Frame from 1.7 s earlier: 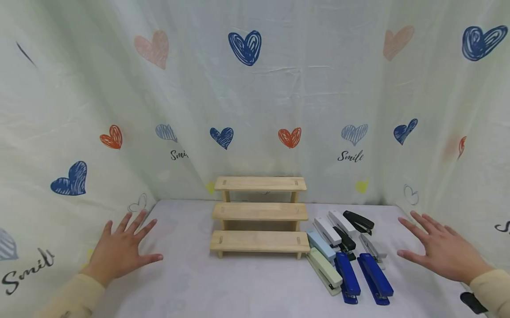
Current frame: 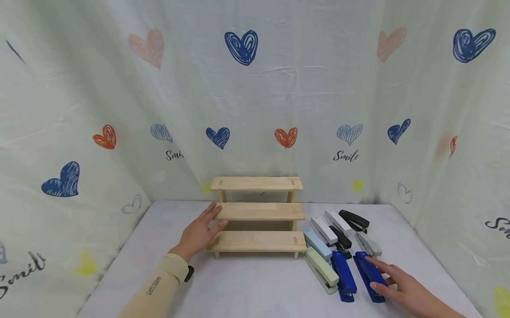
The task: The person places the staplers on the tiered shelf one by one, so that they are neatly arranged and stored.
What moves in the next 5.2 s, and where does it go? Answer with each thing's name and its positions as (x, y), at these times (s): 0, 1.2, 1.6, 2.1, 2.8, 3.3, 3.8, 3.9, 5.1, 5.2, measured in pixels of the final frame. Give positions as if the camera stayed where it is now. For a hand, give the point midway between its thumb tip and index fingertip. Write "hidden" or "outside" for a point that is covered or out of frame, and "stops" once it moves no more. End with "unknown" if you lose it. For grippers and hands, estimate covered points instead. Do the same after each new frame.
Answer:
dark blue stapler: (371, 275) (370, 276) (375, 279) (356, 239) (294, 194) (265, 182) (240, 178) (237, 179) (231, 180) (231, 180)
right hand: (369, 274) (369, 277) (374, 279) (357, 240) (291, 193) (259, 179) (231, 173) (229, 174) (224, 176) (224, 177)

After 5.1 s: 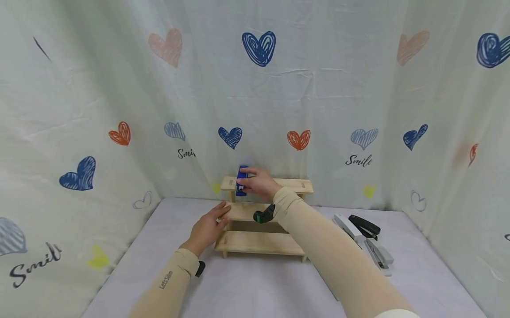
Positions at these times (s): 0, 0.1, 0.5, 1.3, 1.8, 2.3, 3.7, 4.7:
right hand: (235, 176) (235, 177) (237, 177) (346, 229) (383, 243) (392, 254) (380, 252) (379, 255)

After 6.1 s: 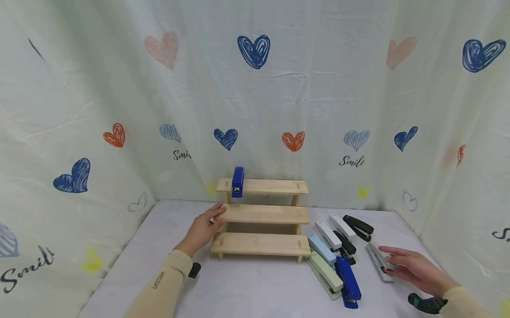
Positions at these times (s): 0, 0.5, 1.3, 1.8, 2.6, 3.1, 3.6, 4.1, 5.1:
light gray stapler: (380, 261) (370, 236) (276, 184) (262, 184) stops
right hand: (382, 257) (373, 232) (273, 177) (258, 177) (257, 176) (257, 176) (257, 177) (259, 176) (362, 227)

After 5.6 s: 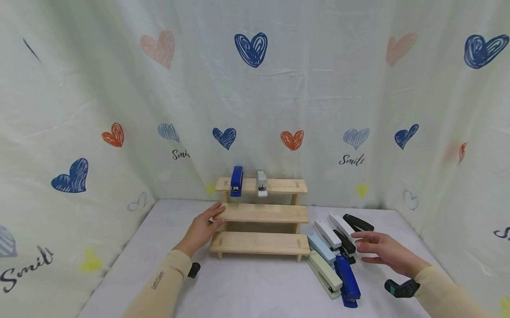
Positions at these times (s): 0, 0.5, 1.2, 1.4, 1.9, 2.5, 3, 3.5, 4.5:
dark blue stapler: (347, 280) (347, 280) (347, 279) (348, 281) (361, 275) (343, 215) (300, 183) (290, 182) (289, 181)
right hand: (354, 245) (344, 271) (345, 276) (346, 277) (361, 271) (344, 210) (299, 178) (287, 176) (287, 176)

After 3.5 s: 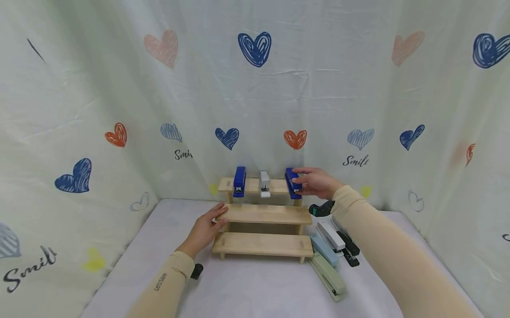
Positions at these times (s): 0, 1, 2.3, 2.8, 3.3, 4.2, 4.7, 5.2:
right hand: (291, 176) (291, 176) (344, 251) (338, 273) (332, 279) (327, 279) (327, 279) (332, 285)

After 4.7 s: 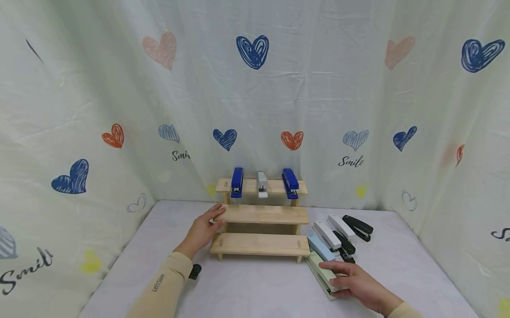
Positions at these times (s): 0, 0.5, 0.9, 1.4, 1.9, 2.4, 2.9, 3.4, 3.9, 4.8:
pale green stapler: (324, 274) (328, 281) (332, 286) (313, 263) (258, 238) (245, 217) (238, 216) stops
right hand: (324, 278) (328, 283) (334, 288) (313, 263) (256, 234) (241, 215) (233, 213) (231, 211) (231, 212) (253, 217)

